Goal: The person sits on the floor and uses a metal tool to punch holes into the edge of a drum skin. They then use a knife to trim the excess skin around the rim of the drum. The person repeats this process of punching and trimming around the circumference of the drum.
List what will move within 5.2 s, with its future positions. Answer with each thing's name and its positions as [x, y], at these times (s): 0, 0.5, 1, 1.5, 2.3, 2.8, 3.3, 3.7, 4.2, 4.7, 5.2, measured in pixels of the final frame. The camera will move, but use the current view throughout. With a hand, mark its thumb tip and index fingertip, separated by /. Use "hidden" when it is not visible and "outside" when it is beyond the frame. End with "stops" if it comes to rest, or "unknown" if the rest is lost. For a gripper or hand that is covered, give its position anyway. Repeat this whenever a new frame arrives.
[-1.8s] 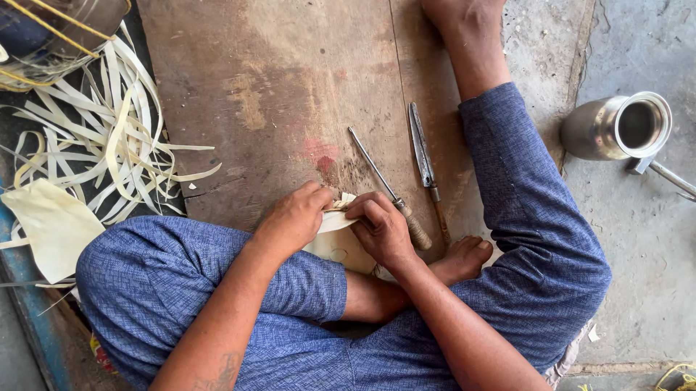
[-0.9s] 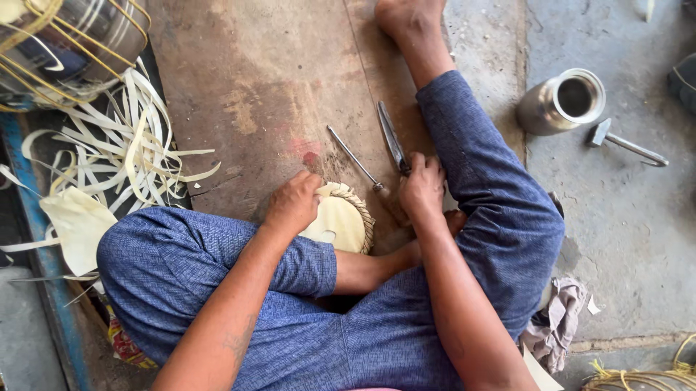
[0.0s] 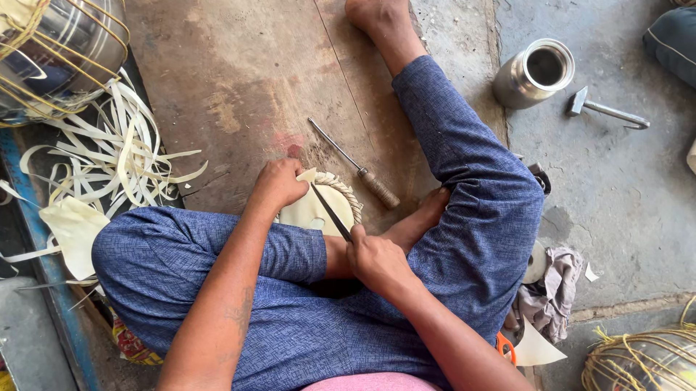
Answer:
round drum skin with braided rim: [321, 209] [321, 203] [314, 201] [317, 207] [325, 192] [326, 196] [323, 196] [326, 201] [330, 209] [324, 204] [330, 204]
metal awl with wooden handle: [361, 172] [361, 172] [361, 172] [361, 172] [364, 182] [368, 203] [355, 194] [319, 163] [319, 197] [319, 228] [392, 185]
long knife with thin handle: [341, 226] [336, 223] [325, 151] [403, 135] stops
left hand: [302, 183]/[297, 176] [302, 178]/[296, 176] [285, 135]/[280, 145] [301, 188]/[294, 174] [316, 185]/[311, 182] [308, 183]/[306, 180] [308, 180]/[305, 178] [313, 186]/[308, 177] [310, 172]/[311, 177] [319, 171]/[318, 174] [323, 167]/[318, 174]
right hand: [351, 244]/[360, 240] [347, 240]/[354, 240] [328, 172]/[336, 171] [373, 189]/[381, 164] [383, 221]/[381, 191] [388, 246]/[386, 213] [381, 237]/[375, 205] [359, 201]/[348, 183] [344, 193]/[348, 188] [338, 273]/[343, 234] [413, 244]/[424, 201]

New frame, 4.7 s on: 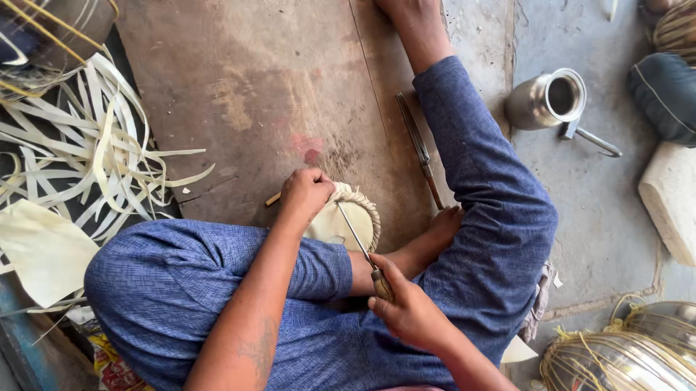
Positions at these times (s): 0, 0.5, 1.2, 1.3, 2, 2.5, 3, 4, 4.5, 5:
round drum skin with braided rim: [340, 220] [344, 220] [329, 218] [328, 220] [322, 223] [334, 225] [323, 218] [330, 218] [330, 217] [337, 207]
metal awl with wooden handle: [373, 268] [455, 232] [398, 182] [388, 173] [395, 174] stops
small wooden stick: [274, 199] [274, 199] [274, 199] [274, 199] [274, 199] [274, 199] [292, 183] hidden hidden hidden
left hand: [334, 184]/[330, 186] [336, 178]/[329, 185] [313, 155]/[308, 179] [316, 172]/[305, 183] [311, 189]/[302, 175] [315, 196]/[311, 193] [271, 171]/[278, 164] [313, 188]/[317, 182] [319, 187]/[321, 184] [321, 186]/[321, 185]
right hand: [369, 304]/[367, 258] [445, 276]/[459, 234] [388, 198]/[394, 172] [377, 190]/[378, 175] [329, 177]/[333, 182] [338, 197]/[334, 185] [340, 202]/[339, 197] [342, 201]/[340, 193] [338, 194]/[338, 186] [395, 155]/[399, 138]

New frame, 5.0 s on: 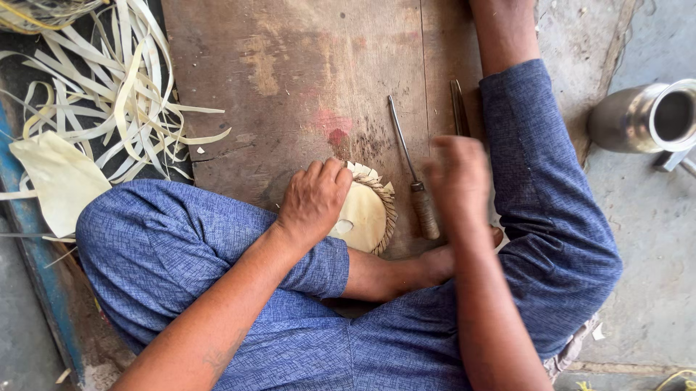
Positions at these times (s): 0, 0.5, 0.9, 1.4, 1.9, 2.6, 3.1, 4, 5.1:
metal awl with wooden handle: [415, 184] [415, 184] [415, 184] [415, 184] [415, 184] [415, 184] [415, 184] [532, 185] [458, 278]
long knife with thin handle: [460, 117] [463, 131] [403, 207] [382, 248] [372, 241] [449, 150] [472, 157] stops
left hand: [337, 185]/[338, 184] [341, 188]/[332, 182] [338, 184]/[332, 177] [333, 177]/[324, 169] [330, 175]/[320, 172] [310, 146]/[302, 139] [339, 190]/[324, 168] [353, 197]/[342, 182] [356, 197]/[348, 174]
right hand: [431, 161]/[438, 142] [458, 170]/[471, 135] [410, 239]/[413, 214] [381, 267]/[379, 230] [373, 264]/[369, 225] [444, 161]/[452, 139] [355, 159]/[358, 163] [511, 217]/[535, 187] [467, 303]/[469, 268]

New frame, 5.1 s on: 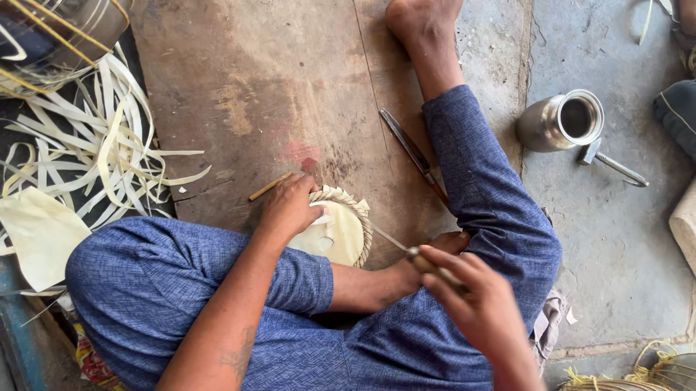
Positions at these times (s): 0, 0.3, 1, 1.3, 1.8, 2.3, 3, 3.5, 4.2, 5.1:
round drum skin with braided rim: [332, 228] [331, 228] [336, 226] [339, 227] [340, 223] [316, 234] [319, 227] stops
metal awl with wooden handle: [411, 253] [386, 252] [348, 226] [333, 215] [325, 271] [352, 269] [396, 266] [392, 245] [383, 261] [375, 245]
left hand: [323, 209]/[313, 190] [324, 208]/[314, 189] [320, 203]/[313, 187] [321, 203]/[313, 184] [325, 197]/[318, 186] [304, 218]/[295, 203] [311, 227]/[316, 197] [309, 211]/[309, 199] [303, 199]/[300, 198] [302, 199]/[302, 195]
right hand: [427, 281]/[425, 252] [402, 277]/[402, 246] [369, 238]/[377, 235] [362, 230]/[361, 226] [324, 276]/[321, 273] [355, 163]/[354, 156] [389, 295]/[397, 252] [385, 274]/[390, 235] [384, 282]/[382, 246] [381, 263]/[380, 232]

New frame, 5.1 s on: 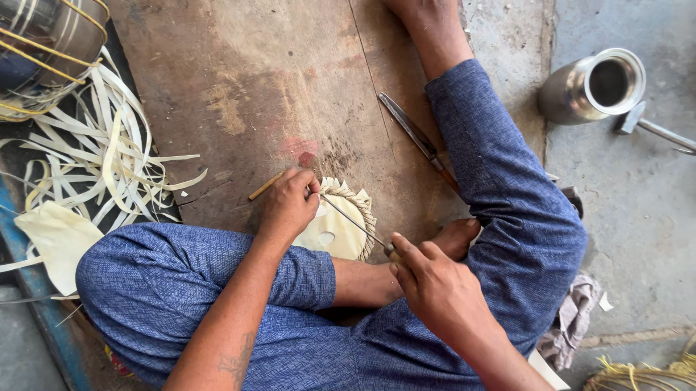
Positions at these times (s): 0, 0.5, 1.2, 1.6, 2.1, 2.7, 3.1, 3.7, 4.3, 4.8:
round drum skin with braided rim: [334, 222] [336, 224] [324, 229] [325, 224] [333, 227] [329, 225] [321, 222] [309, 217] [312, 217] [314, 222]
metal awl with wooden handle: [387, 248] [331, 205] [327, 205] [355, 278] [362, 335] [410, 271] [395, 183] [386, 187] stops
small wooden stick: [265, 186] [265, 186] [265, 186] [265, 186] [265, 186] [265, 186] [271, 182] [280, 176] hidden hidden
left hand: [315, 195]/[314, 192] [322, 181]/[320, 182] [314, 187]/[316, 183] [315, 173]/[309, 176] [323, 178]/[317, 180] [329, 171]/[319, 178] [292, 190]/[293, 180] [269, 172]/[269, 166] [294, 193]/[296, 190] [304, 199]/[297, 190]
right hand: [394, 266]/[394, 232] [367, 234]/[376, 236] [344, 202]/[363, 203] [348, 293]/[347, 267] [372, 371]/[380, 326] [396, 297]/[408, 259] [386, 195]/[401, 176] [329, 208]/[325, 202] [328, 206]/[323, 199] [318, 191]/[321, 183]

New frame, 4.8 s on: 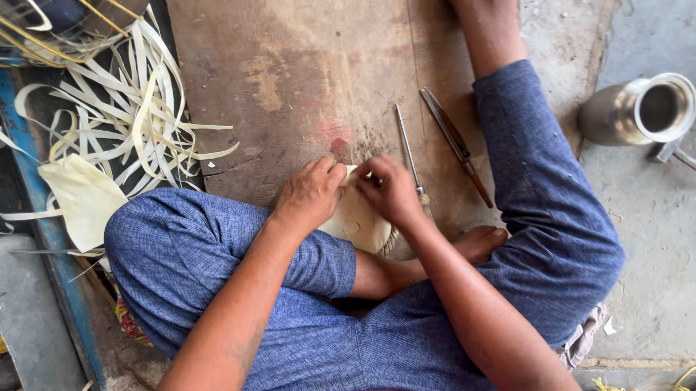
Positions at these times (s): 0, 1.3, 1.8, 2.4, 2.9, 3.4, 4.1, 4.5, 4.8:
round drum skin with braided rim: [355, 213] [355, 213] [356, 213] [365, 215] [364, 216] [370, 217] [360, 218] [372, 213] [367, 213]
metal awl with wooden handle: [419, 189] [419, 189] [419, 189] [419, 189] [419, 189] [470, 180] outside [508, 251] [431, 248]
long knife with thin handle: [458, 146] [379, 241] [366, 140] [475, 146] stops
left hand: [342, 188]/[337, 178] [334, 173]/[324, 165] [319, 126]/[309, 132] [353, 191]/[342, 177] [352, 189]/[340, 172] [354, 192]/[350, 184] [349, 189]/[344, 174] [356, 194]/[355, 174] [357, 192]/[354, 173]
right hand: [356, 182]/[362, 175] [380, 252]/[371, 221] [372, 169]/[368, 135] [370, 157]/[376, 157] [373, 164]/[384, 161] [468, 193]/[482, 182] outside [524, 295]/[533, 263] [445, 279]/[444, 246]

